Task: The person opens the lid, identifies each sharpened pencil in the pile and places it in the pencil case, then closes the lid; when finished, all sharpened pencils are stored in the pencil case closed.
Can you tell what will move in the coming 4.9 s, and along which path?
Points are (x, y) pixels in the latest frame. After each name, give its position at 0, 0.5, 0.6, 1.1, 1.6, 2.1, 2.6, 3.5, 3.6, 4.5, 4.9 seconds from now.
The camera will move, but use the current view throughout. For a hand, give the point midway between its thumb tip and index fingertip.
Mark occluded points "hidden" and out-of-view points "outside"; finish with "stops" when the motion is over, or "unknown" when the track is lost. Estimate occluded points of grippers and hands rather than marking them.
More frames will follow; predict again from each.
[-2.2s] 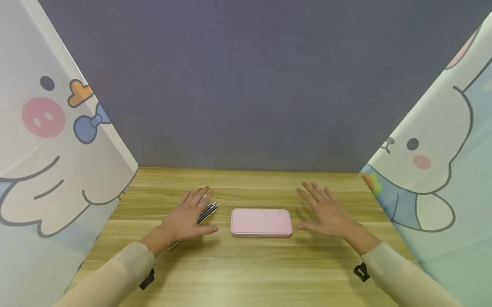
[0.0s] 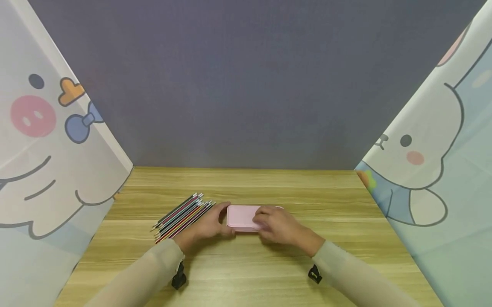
pink pencil case: (256, 218) (255, 217) (255, 216) (256, 216) (255, 215) (256, 215) (258, 214) (259, 210) stops
right hand: (256, 231) (256, 225) (256, 225) (256, 226) (258, 225) (279, 223) (287, 220) (284, 190) (283, 188) (283, 186) (292, 202)

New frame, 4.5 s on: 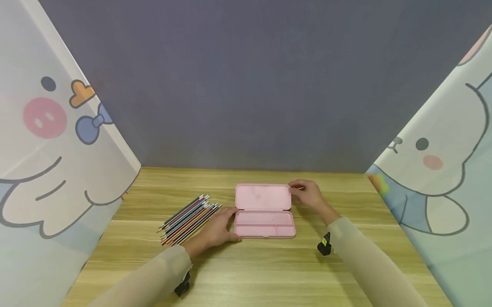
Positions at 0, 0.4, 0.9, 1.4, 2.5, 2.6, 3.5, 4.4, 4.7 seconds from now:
dark blue pencil: hidden hidden hidden hidden (181, 211) (181, 211) (181, 211) (182, 206) (191, 200)
left hand: (239, 228) (239, 228) (238, 228) (239, 228) (186, 203) (181, 203) (179, 212) (176, 211) (187, 204)
right hand: (290, 190) (299, 206) (296, 228) (292, 229) stops

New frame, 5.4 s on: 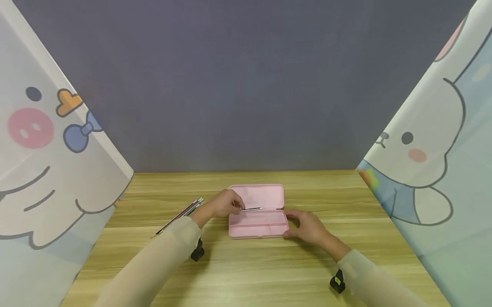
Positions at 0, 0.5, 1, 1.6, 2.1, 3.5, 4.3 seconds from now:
dark blue pencil: (239, 211) (257, 219) stops
left hand: (239, 215) (255, 223) (260, 227) (259, 223) (220, 203) (175, 217) (173, 218)

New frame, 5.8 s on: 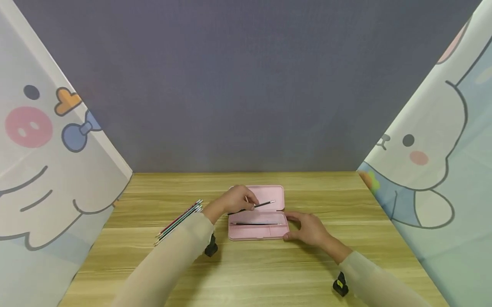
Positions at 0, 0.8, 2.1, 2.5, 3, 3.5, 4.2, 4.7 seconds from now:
black pencil: (251, 207) (259, 220) stops
left hand: (255, 211) (263, 225) (255, 219) (226, 206) (191, 208) (178, 217) stops

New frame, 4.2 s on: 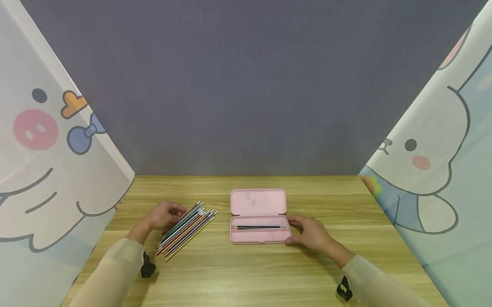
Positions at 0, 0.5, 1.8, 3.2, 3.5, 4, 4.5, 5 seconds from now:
red pencil: (180, 219) (180, 216) (247, 208) (259, 224) stops
left hand: (178, 221) (177, 221) (246, 212) (259, 229) (258, 229) (254, 223) (228, 214) (188, 213)

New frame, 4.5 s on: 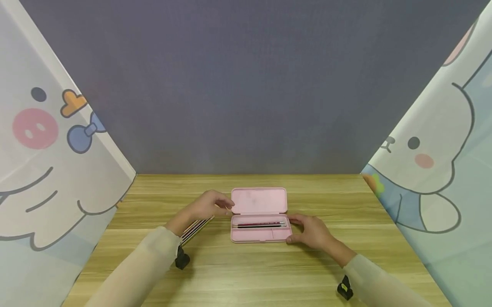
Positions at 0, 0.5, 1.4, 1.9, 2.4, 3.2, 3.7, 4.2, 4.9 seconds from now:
teal pencil: (183, 220) (183, 220) (183, 220) (182, 218) (183, 213) (238, 208) (260, 215) (261, 223) (260, 224)
left hand: (229, 213) (189, 212) (179, 224) (177, 224) (177, 220) (233, 213) (256, 219) (258, 228) (256, 229)

